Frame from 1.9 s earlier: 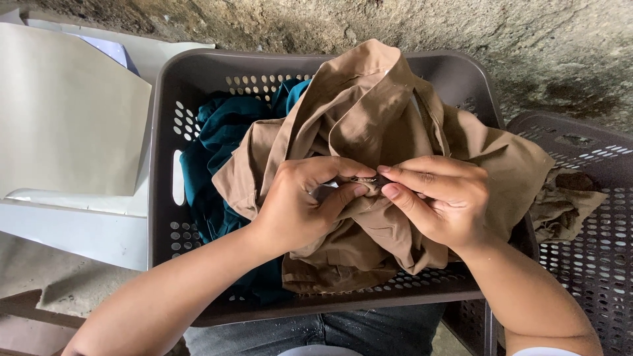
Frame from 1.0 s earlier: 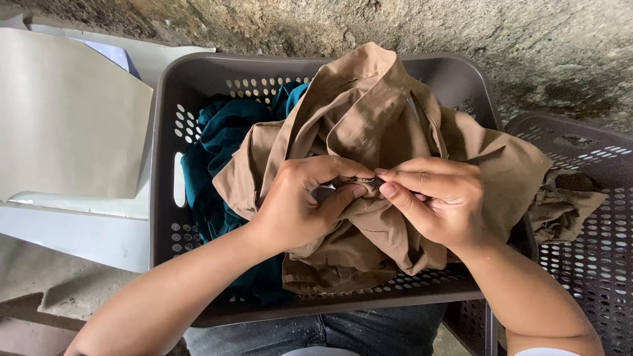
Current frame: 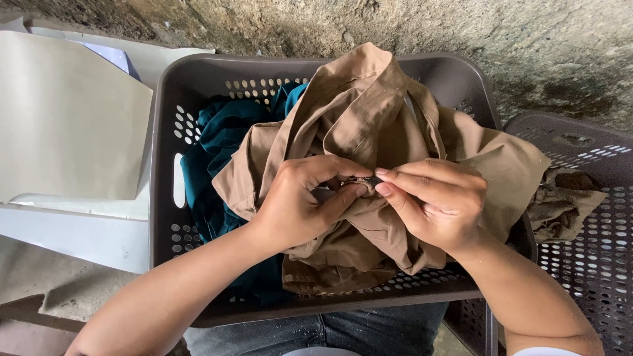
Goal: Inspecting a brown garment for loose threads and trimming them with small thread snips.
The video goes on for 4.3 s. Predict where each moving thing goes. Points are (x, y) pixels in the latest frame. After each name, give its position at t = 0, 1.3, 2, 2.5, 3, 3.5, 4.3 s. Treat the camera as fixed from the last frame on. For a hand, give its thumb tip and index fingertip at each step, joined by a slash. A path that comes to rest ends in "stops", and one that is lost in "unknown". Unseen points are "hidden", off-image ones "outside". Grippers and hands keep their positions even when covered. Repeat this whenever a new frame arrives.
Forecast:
small black thread snips: (380, 181) (377, 180) (384, 188) (377, 183) (419, 181) (416, 186) (430, 199)
left hand: (366, 182)/(374, 170) (365, 185)/(371, 168) (359, 189)/(362, 168) (355, 185)/(357, 168) (360, 186)/(362, 165) (358, 182)/(365, 167) (357, 194)/(355, 166)
right hand: (385, 178)/(381, 177) (379, 178)/(379, 174) (385, 188)/(383, 174) (379, 182)/(374, 174) (390, 170)/(391, 151) (397, 179)/(420, 159) (391, 204)/(393, 191)

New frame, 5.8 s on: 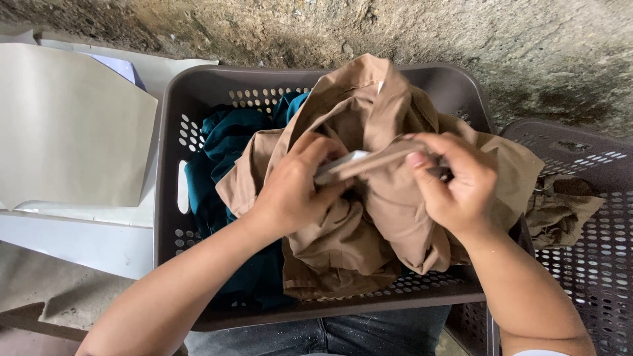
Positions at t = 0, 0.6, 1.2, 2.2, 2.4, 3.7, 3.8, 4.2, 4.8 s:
small black thread snips: (442, 170) (445, 169) (429, 239) (400, 221) (399, 212) (410, 215) (412, 210) (418, 199) (425, 220)
left hand: (346, 186)/(344, 156) (348, 211)/(326, 193) (346, 177)/(348, 173) (354, 183)/(345, 174) (368, 191)/(351, 180) (369, 199)/(342, 213) (369, 199)/(341, 216) (358, 181)/(351, 198) (371, 198)/(355, 221)
right hand: (410, 155)/(410, 144) (420, 159)/(417, 134) (397, 250)/(430, 214) (375, 208)/(383, 202) (367, 210)/(386, 196) (379, 196)/(378, 197) (382, 197)/(378, 197) (391, 188)/(387, 190) (386, 192)/(385, 191)

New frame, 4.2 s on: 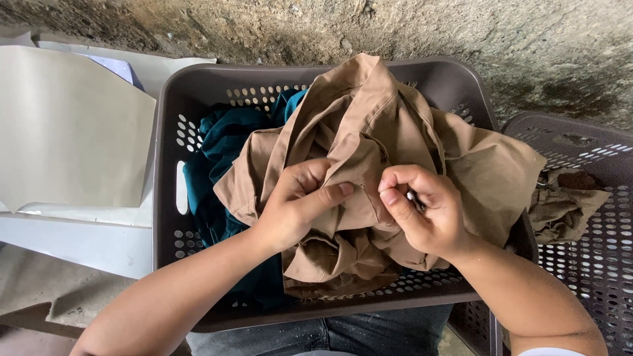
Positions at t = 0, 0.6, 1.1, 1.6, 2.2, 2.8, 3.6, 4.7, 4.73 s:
brown garment: (373, 171) (369, 170) (366, 169) (366, 166) (359, 163) (360, 165) (361, 166) stops
small black thread snips: (413, 199) (421, 220) (411, 202) (423, 192) (391, 199) (387, 194) (389, 194) (426, 198) (425, 194)
left hand: (352, 182)/(345, 200) (365, 199)/(350, 223) (360, 195)/(353, 209) (355, 190)/(364, 197) (351, 185)/(364, 194) (349, 183)/(360, 195) (353, 187)/(364, 187) (336, 161)/(327, 185) (335, 160)/(333, 180)
right hand: (386, 189)/(382, 191) (381, 192)/(380, 191) (386, 191)/(380, 196) (439, 216)/(407, 167) (392, 204)/(394, 185) (395, 199)/(396, 187) (388, 200)/(392, 182) (377, 203)/(415, 199) (378, 199)/(415, 196)

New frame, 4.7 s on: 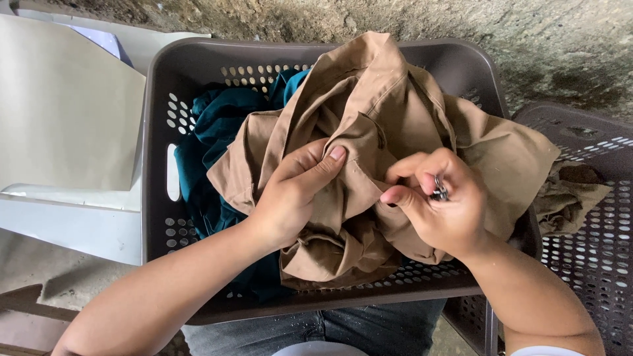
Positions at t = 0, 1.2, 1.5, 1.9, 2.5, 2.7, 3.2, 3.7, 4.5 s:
small black thread snips: (439, 190) (449, 183) (436, 194) (462, 197) (436, 236) (454, 252) (409, 209) (397, 188) (447, 199)
left hand: (342, 150)/(339, 172) (335, 145)/(330, 171) (327, 127)/(322, 151) (362, 179)/(366, 151) (363, 177)/(362, 150) (362, 180)/(363, 146) (356, 169)/(364, 145) (356, 167)/(361, 144) (362, 176)/(365, 146)
right hand: (386, 193)/(427, 191) (382, 222)/(434, 186) (374, 207)/(431, 197) (382, 218)/(444, 196) (375, 199)/(421, 213) (382, 199)/(431, 225) (399, 229)/(414, 192) (395, 197)/(410, 180) (398, 229)/(416, 175)

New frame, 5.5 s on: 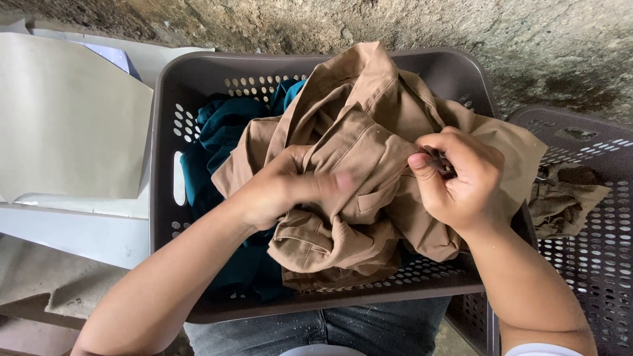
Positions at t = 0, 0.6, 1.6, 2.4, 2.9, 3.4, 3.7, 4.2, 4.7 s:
brown garment: (374, 164) (373, 163) (370, 164) (374, 169) (371, 171) (363, 172) (364, 168) stops
small black thread snips: (439, 163) (433, 161) (479, 184) (480, 218) (491, 184) (500, 222) (420, 239) (439, 235) (437, 244)
left hand: (359, 200)/(359, 191) (356, 200)/(357, 190) (350, 201)/(360, 160) (325, 198)/(359, 154) (348, 212)/(372, 175) (349, 178)/(355, 125) (350, 179)/(340, 142) (360, 191)/(362, 185) (356, 194)/(364, 196)
right hand: (409, 150)/(416, 156) (407, 150)/(412, 153) (461, 117)/(471, 165) (421, 210)/(454, 191) (481, 120)/(489, 169) (442, 219)/(467, 214) (373, 195)/(414, 215) (396, 186)/(432, 228) (387, 201)/(433, 235)

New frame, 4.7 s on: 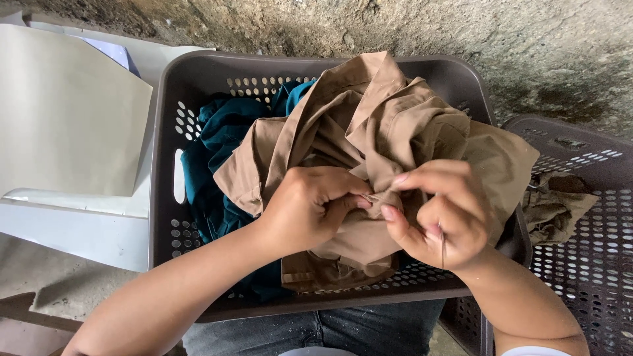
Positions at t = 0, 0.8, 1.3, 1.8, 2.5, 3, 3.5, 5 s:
small black thread snips: (442, 243) (451, 230) (458, 202) (461, 231) (461, 208) (455, 235) (452, 212) (473, 200)
left hand: (362, 194)/(370, 195) (363, 211)/(379, 226) (385, 210)/(378, 206) (376, 204)/(385, 208) (383, 206)/(388, 206) (375, 195)/(379, 199) (373, 196)/(379, 194) (374, 200)/(377, 186)
right hand: (393, 200)/(437, 235) (389, 197)/(434, 236) (385, 188)/(438, 216) (389, 200)/(439, 229) (390, 192)/(439, 217) (389, 190)/(437, 226) (387, 191)/(436, 222) (415, 179)/(448, 206)

